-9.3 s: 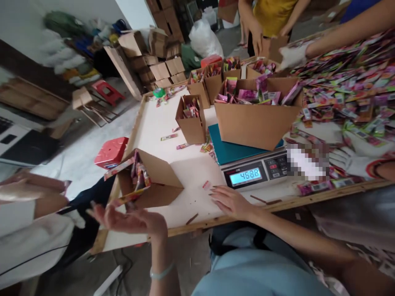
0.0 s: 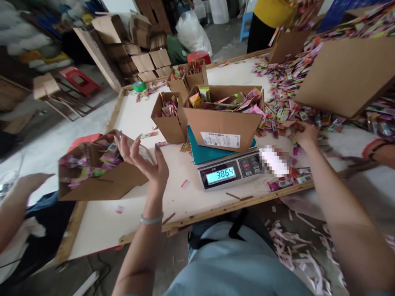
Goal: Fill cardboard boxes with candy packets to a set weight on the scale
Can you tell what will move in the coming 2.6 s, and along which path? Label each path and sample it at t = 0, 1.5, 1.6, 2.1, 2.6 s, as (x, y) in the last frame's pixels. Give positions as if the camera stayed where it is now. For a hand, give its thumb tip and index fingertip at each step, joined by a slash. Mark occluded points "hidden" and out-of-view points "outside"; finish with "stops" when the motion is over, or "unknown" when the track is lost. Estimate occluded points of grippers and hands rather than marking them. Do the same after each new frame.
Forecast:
handful of candy packets: hidden (266, 53) (265, 51) (223, 94) hidden
right hand: (294, 134)/(290, 130) (256, 32)/(257, 45) (252, 40)/(255, 46) (243, 62)/(239, 48) unknown

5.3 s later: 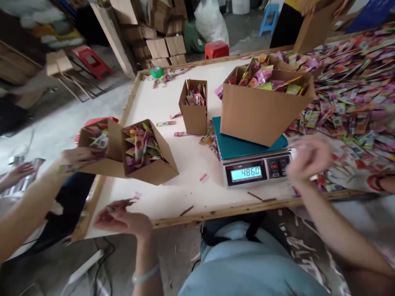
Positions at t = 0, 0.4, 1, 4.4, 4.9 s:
narrow cardboard candy box: (194, 107) (194, 107) (194, 107) (193, 115) (191, 136)
left hand: (112, 207)/(110, 213) (178, 162)/(165, 161) (192, 147)/(181, 142) (181, 160)/(187, 156) (150, 160)/(150, 157)
right hand: (300, 146)/(288, 136) (310, 127)/(316, 125) (333, 71)/(331, 72) (186, 118)/(191, 117) (192, 142)/(197, 143)

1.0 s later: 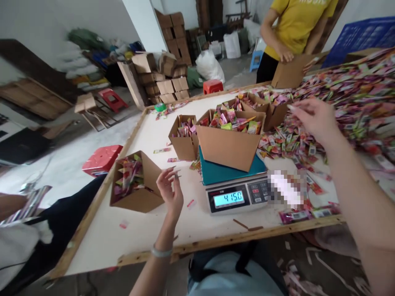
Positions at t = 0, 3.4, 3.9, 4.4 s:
narrow cardboard candy box: (185, 136) (185, 144) (181, 162) (187, 170)
left hand: (175, 176)/(166, 172) (169, 187)/(178, 182) (139, 189)/(140, 185) (108, 171)/(109, 173)
right hand: (287, 110)/(288, 111) (178, 147)/(183, 146) (182, 169)/(187, 169) (189, 177)/(190, 175)

